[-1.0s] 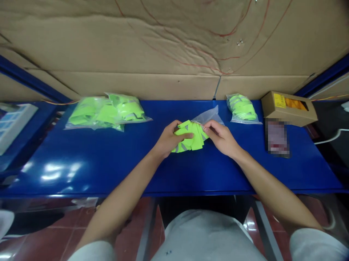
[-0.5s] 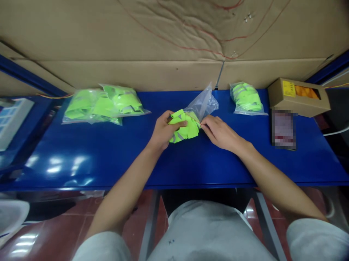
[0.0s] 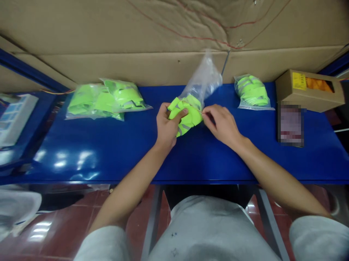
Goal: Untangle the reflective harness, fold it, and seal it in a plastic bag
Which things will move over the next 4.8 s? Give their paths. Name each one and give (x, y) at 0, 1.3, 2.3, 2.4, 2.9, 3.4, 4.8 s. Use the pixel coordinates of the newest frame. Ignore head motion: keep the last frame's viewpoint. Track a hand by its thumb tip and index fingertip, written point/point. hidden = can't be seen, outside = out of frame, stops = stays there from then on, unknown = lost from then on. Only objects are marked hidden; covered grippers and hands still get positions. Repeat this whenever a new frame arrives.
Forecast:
neon yellow reflective harness: (186, 114) (188, 112) (196, 117) (196, 116) (195, 115) (198, 117) (191, 110)
clear zip plastic bag: (203, 81) (208, 82) (216, 98) (217, 96) (214, 100) (217, 97) (202, 73)
left hand: (189, 110)/(176, 111) (190, 108)/(177, 113) (197, 122)/(193, 115) (195, 123)/(195, 115) (188, 125)/(194, 114) (190, 126)/(196, 116) (185, 110)/(187, 104)
right hand: (202, 118)/(201, 118) (201, 119)/(206, 125) (202, 122)/(207, 125) (204, 121)/(208, 123) (203, 126)/(204, 126) (206, 122)/(206, 121) (204, 119)/(204, 117)

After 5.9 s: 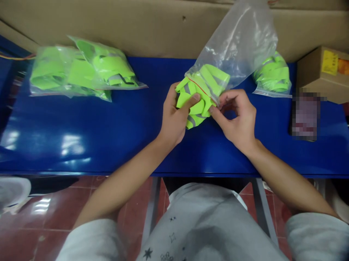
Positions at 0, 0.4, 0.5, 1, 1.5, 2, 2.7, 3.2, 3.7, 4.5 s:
neon yellow reflective harness: (201, 94) (197, 96) (196, 90) (202, 91) (203, 94) (209, 102) (194, 91) (204, 96) (200, 95) (209, 96)
clear zip plastic bag: (237, 49) (235, 63) (232, 56) (248, 65) (229, 73) (239, 79) (209, 66) (218, 75) (207, 87) (209, 84)
left hand: (199, 89)/(192, 86) (194, 91)/(192, 86) (193, 89)/(192, 83) (198, 88)/(192, 85) (205, 97)/(189, 89) (209, 108)/(209, 101) (194, 86)/(176, 87) (208, 96)/(186, 83) (202, 90)/(179, 95) (217, 110)/(197, 95)
right hand: (211, 109)/(218, 106) (208, 111)/(210, 115) (208, 108)/(209, 112) (209, 108)/(213, 113) (212, 108)/(222, 116) (219, 104)/(217, 107) (204, 114)/(208, 110) (206, 112)/(210, 115) (188, 128)/(198, 123) (215, 102)/(220, 101)

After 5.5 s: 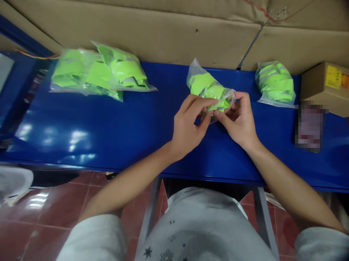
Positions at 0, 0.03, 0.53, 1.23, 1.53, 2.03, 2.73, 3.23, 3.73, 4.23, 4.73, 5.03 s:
neon yellow reflective harness: (210, 92) (210, 92) (200, 101) (191, 104) (194, 105) (207, 98) (226, 141) (225, 142) (225, 143) (224, 160) (222, 160) (219, 155)
clear zip plastic bag: (208, 89) (209, 90) (200, 100) (191, 103) (194, 104) (208, 98) (226, 137) (224, 139) (225, 139) (225, 156) (224, 157) (221, 152)
left hand: (213, 111)/(219, 105) (214, 113)/(221, 107) (219, 124)/(232, 113) (216, 120)/(229, 115) (215, 120)/(228, 117) (226, 135)/(237, 114) (227, 116)/(225, 114) (223, 116)/(215, 120) (218, 112)/(217, 117) (227, 133)/(229, 130) (226, 134)/(227, 133) (223, 130)/(220, 131)
right hand: (212, 114)/(226, 102) (212, 114)/(226, 103) (212, 113)/(224, 113) (207, 125)/(214, 121) (207, 122)/(216, 126) (216, 108)/(226, 118) (245, 114)/(243, 113) (243, 116)/(244, 117) (248, 115)/(250, 118) (244, 133)/(240, 136) (243, 131)/(242, 137) (246, 136)/(244, 138)

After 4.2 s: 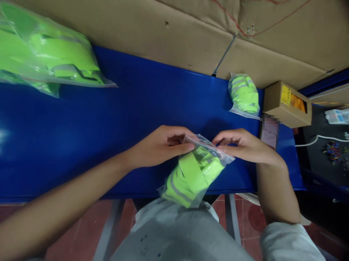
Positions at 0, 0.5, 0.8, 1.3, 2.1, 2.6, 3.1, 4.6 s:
neon yellow reflective harness: (192, 176) (191, 176) (188, 171) (187, 174) (184, 178) stops
clear zip plastic bag: (194, 172) (193, 172) (190, 167) (188, 170) (183, 173) (182, 175) stops
left hand: (197, 147)/(200, 142) (196, 147)/(198, 145) (193, 142)/(190, 142) (195, 142)/(194, 141) (190, 140)/(188, 145) (191, 147)/(192, 145) (191, 139)/(184, 151) (190, 147)/(190, 151)
right hand: (214, 147)/(211, 148) (214, 143)/(214, 148) (216, 149)/(215, 150) (209, 144)/(210, 144) (202, 143)/(204, 144) (198, 143)/(199, 142) (194, 145)/(194, 144) (199, 144)/(201, 147)

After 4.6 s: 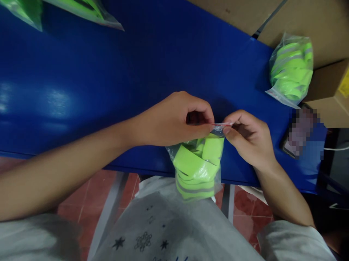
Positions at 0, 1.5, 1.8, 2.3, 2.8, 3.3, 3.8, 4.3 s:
neon yellow reflective harness: (198, 166) (204, 161) (202, 163) (202, 163) (207, 159) stops
clear zip plastic bag: (198, 162) (205, 158) (203, 159) (203, 160) (208, 156) stops
left hand: (213, 130)/(211, 134) (214, 127)/(211, 132) (213, 128)/(211, 133) (214, 130)/(212, 134) (213, 126)/(210, 129) (212, 123)/(210, 124) (213, 124)/(211, 126) (216, 124)/(213, 125)
right hand: (221, 128)/(224, 131) (224, 129)/(225, 131) (223, 130)/(225, 134) (222, 131)/(224, 136) (227, 128)/(228, 130) (230, 127)/(232, 130) (226, 127)/(227, 131) (224, 128)/(224, 130)

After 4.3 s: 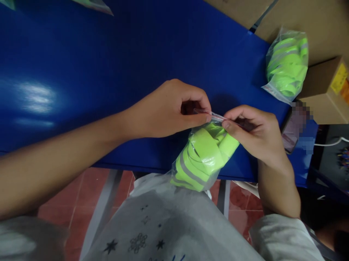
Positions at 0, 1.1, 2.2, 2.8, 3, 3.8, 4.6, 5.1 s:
neon yellow reflective harness: (204, 155) (204, 159) (199, 163) stops
clear zip plastic bag: (205, 152) (204, 156) (200, 160) stops
left hand: (211, 119)/(209, 121) (214, 124)/(212, 126) (211, 123)/(209, 125) (211, 122)/(208, 128) (210, 121)/(209, 126) (210, 121)/(206, 127) (209, 122)/(208, 129) (209, 123)/(210, 130)
right hand: (220, 124)/(221, 126) (217, 127)/(217, 128) (215, 131)/(215, 132) (215, 129)/(215, 130) (215, 127)/(215, 131) (214, 126)/(214, 128) (222, 127)/(219, 127) (221, 126)/(220, 126)

